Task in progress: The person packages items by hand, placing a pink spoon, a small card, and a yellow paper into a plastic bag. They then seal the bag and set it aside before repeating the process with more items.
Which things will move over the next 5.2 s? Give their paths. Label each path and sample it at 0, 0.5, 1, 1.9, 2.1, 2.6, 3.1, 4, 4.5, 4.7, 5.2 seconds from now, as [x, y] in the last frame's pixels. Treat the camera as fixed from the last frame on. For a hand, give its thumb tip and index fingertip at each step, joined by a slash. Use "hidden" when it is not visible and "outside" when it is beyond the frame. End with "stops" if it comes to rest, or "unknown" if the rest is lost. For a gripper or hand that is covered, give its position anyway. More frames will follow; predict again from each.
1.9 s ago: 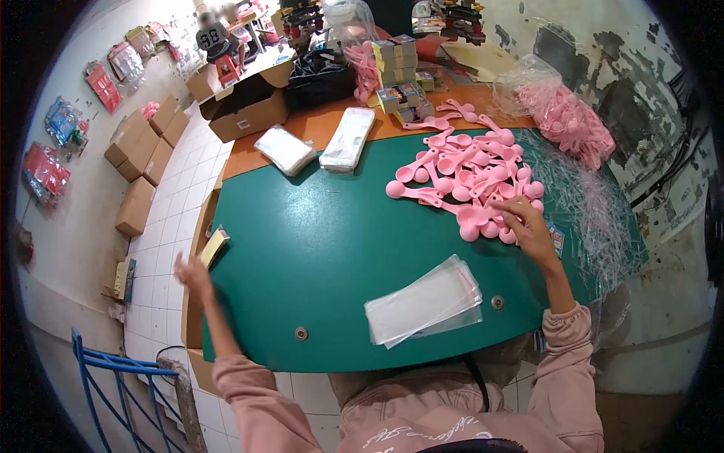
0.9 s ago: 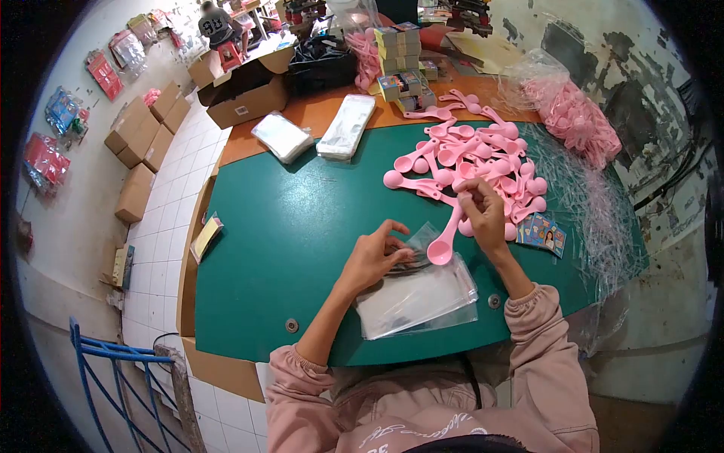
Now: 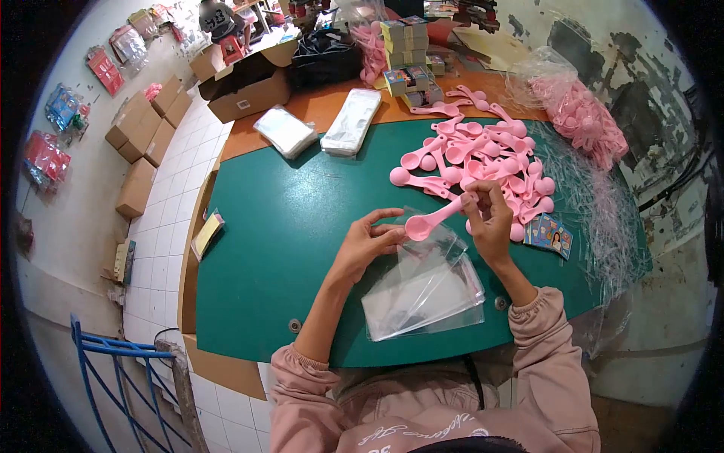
pink plastic spoon: [436, 219] [384, 272] [370, 268] [382, 272] [386, 275] [389, 277] [383, 277] [404, 281] [391, 278] hidden hidden
clear plastic bag: [416, 258] [391, 266] [379, 258] [393, 265] [399, 260] [404, 261] [401, 263] [412, 267] [402, 270] [382, 250] [382, 254]
picture card with yellow back: [550, 234] [550, 234] [545, 235] [527, 206] [455, 230] [431, 243] [425, 239] [411, 254] [370, 261] [365, 227] [369, 239]
left hand: [403, 230]/[401, 215] [407, 226]/[420, 242] [392, 219]/[408, 231] [411, 234]/[424, 242] [416, 235]/[428, 245] [416, 246]/[415, 247] [408, 239]/[410, 246] [416, 257]/[409, 216] [361, 282]/[358, 248] [360, 285]/[352, 260] [356, 309]/[338, 279]
right hand: [465, 195]/[469, 190] [436, 225]/[421, 220] [559, 232]/[567, 228] [542, 197]/[536, 193] [471, 212]/[463, 204] [456, 244]/[448, 218] [486, 242]/[485, 224] [420, 263]/[418, 251] [421, 266]/[419, 259] [398, 282]/[391, 252] [372, 316]/[365, 301]

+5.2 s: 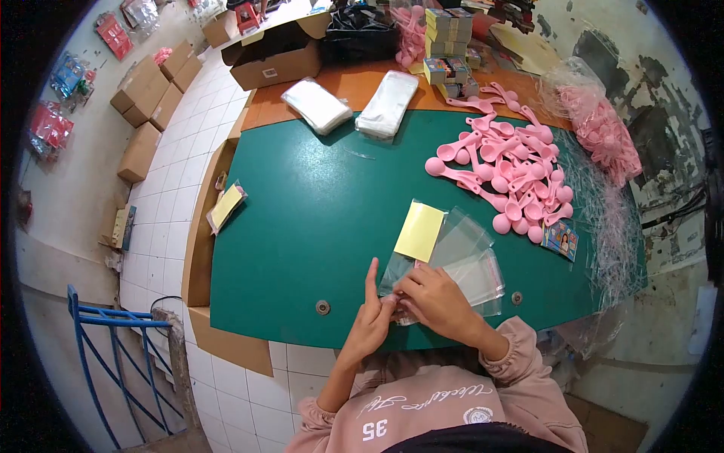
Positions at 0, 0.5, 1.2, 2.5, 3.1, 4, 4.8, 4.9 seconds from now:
clear plastic bag: [416, 242] [418, 261] [416, 269] [421, 278] [422, 278] [249, 207] stops
picture card with yellow back: [420, 231] [418, 248] [416, 260] [422, 273] [422, 275] [249, 205] stops
pink plastic spoon: hidden hidden hidden [513, 205] [513, 205] [507, 209] [485, 225] [486, 225]
left hand: [389, 295]/[371, 263] [401, 311]/[387, 276] [409, 312]/[398, 275] [416, 317]/[412, 311] [413, 312]/[397, 298] [409, 236]/[401, 226] [440, 240]/[436, 235] [442, 242]/[440, 232]
right hand: [405, 303]/[400, 288] [419, 332]/[421, 316] [423, 332]/[424, 323] [442, 305]/[447, 306] [442, 303]/[446, 284] [515, 215]/[505, 198] [495, 223]/[497, 219] [502, 215]/[503, 212]

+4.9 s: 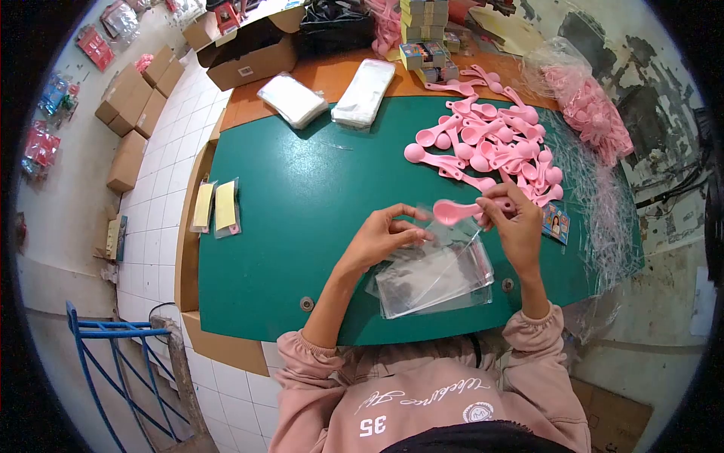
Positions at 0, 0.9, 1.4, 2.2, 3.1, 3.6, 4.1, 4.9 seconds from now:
pink plastic spoon: [466, 211] [451, 226] [420, 259] [387, 251] [396, 260] [395, 260] [400, 266] [409, 285]
clear plastic bag: [416, 251] [408, 261] [417, 264] [399, 237] [408, 247] [406, 252] [413, 256] [418, 274]
picture card with yellow back: [555, 223] [555, 223] [555, 223] [550, 223] [487, 216] [474, 216] [448, 244] [428, 261]
left hand: [423, 231]/[421, 220] [424, 240]/[424, 229] [432, 234]/[439, 222] [409, 211]/[421, 219] [423, 223]/[430, 231] [423, 223]/[428, 234] [427, 232]/[433, 236] [423, 268]/[421, 251]
right hand: [484, 198]/[485, 196] [464, 204]/[469, 205] [449, 224]/[451, 216] [564, 222]/[574, 221] [510, 204]/[511, 196] [493, 205]/[494, 195] [452, 235]/[453, 222] [447, 261]/[444, 251]

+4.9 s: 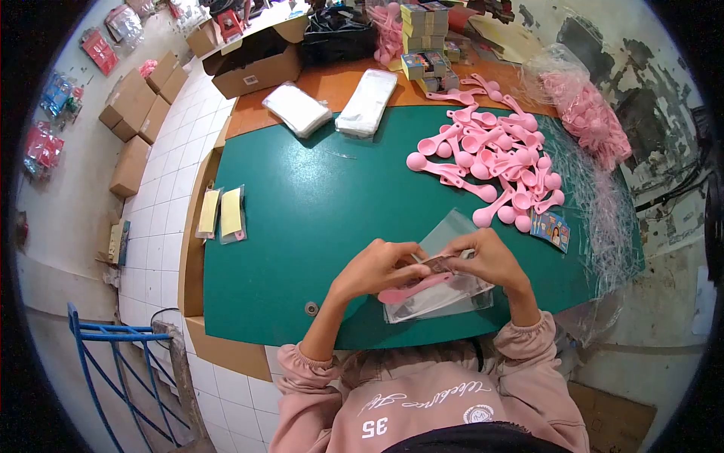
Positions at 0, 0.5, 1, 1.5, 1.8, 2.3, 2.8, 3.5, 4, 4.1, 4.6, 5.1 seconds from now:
clear plastic bag: [421, 279] [411, 244] [408, 246] [407, 245] [409, 244] [404, 248] [404, 253] [411, 266] [410, 266] [411, 266] [313, 230] [261, 209]
picture card with yellow back: [430, 266] [409, 231] [407, 235] [407, 236] [408, 234] [404, 236] [405, 242] [411, 262] [411, 263] [411, 263] [312, 228] [260, 207]
left hand: [426, 273]/[423, 256] [384, 269]/[374, 246] [392, 294]/[386, 267] [400, 276]/[391, 244] [402, 272]/[407, 264] [393, 278]/[393, 270] [390, 289]/[390, 279] [404, 308]/[398, 303] [397, 297]/[385, 292] [397, 298]/[386, 294] [303, 262]/[294, 237] [436, 241]/[428, 218]
right hand: [449, 266]/[446, 256] [434, 269]/[435, 253] [412, 309]/[413, 296] [426, 297]/[427, 285] [439, 310]/[438, 298] [604, 190]/[602, 177] [428, 290]/[419, 272] [431, 297]/[435, 296] [435, 294]/[438, 287] [434, 293]/[436, 283] [612, 246]/[607, 246] [509, 205]/[504, 196]

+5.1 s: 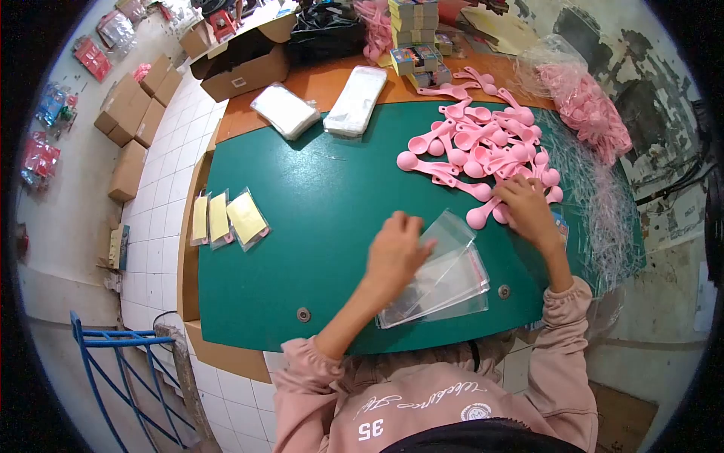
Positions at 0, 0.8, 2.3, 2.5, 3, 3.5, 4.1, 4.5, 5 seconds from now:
pink plastic spoon: [486, 210] [470, 254] [382, 248] [384, 248] [389, 252] [390, 256] [403, 266] [402, 277] [409, 274]
clear plastic bag: [439, 251] [420, 271] [394, 228] [395, 229] [400, 235] [396, 246] [413, 259] stops
picture card with yellow back: [561, 230] [561, 230] [561, 230] [549, 227] [511, 195] [454, 210] [432, 250] [427, 259] [422, 254]
left hand: [427, 244]/[418, 220] [430, 254]/[423, 246] [398, 198]/[415, 218] [403, 203]/[417, 219] [414, 214]/[424, 222] [420, 219]/[427, 231] [426, 245]/[428, 244] [429, 252]/[429, 252] [431, 249]/[422, 236]
right hand: [504, 204]/[499, 195] [485, 257]/[472, 243] [545, 210]/[555, 200] [563, 230]/[575, 225] [542, 207]/[544, 199] [491, 216]/[495, 206] [456, 250]/[467, 239] [453, 258]/[466, 247] [435, 252]/[432, 233]

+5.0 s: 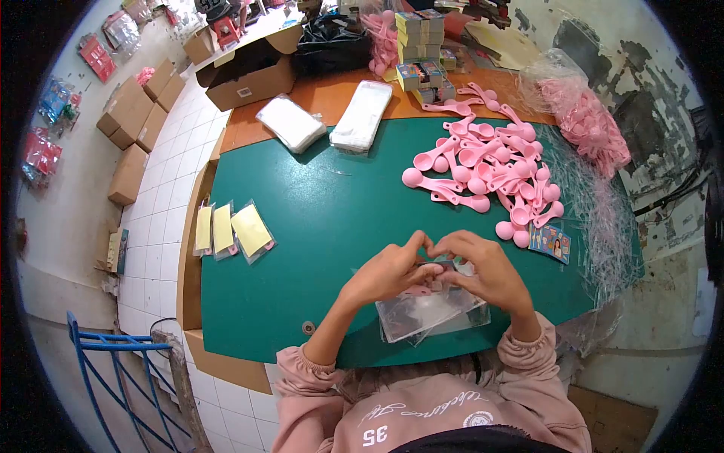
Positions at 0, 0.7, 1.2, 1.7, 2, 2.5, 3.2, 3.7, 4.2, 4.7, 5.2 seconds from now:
clear plastic bag: [425, 282] [419, 271] [401, 268] [400, 277] [399, 278] [395, 281] [403, 274] [402, 281] [404, 282] [390, 280] [262, 205]
picture card with yellow back: [436, 273] [412, 263] [399, 257] [399, 268] [398, 269] [395, 270] [401, 265] [402, 275] [404, 279] [390, 277] [261, 202]
left hand: [437, 266]/[428, 252] [408, 277]/[407, 258] [389, 297]/[377, 271] [393, 322]/[377, 289] [393, 321]/[378, 287] [389, 313]/[376, 285] [392, 307]/[400, 300] [394, 323]/[395, 315] [398, 318]/[391, 316] [380, 312]/[374, 283] [436, 267]/[430, 243]
right hand: [442, 269]/[439, 250] [448, 276]/[454, 268] [427, 310]/[420, 284] [415, 339]/[411, 325] [407, 339]/[405, 325] [418, 348]/[414, 336] [498, 283]/[497, 247] [431, 316]/[430, 306] [431, 299]/[433, 299] [448, 288]/[441, 271] [497, 227]/[487, 207]

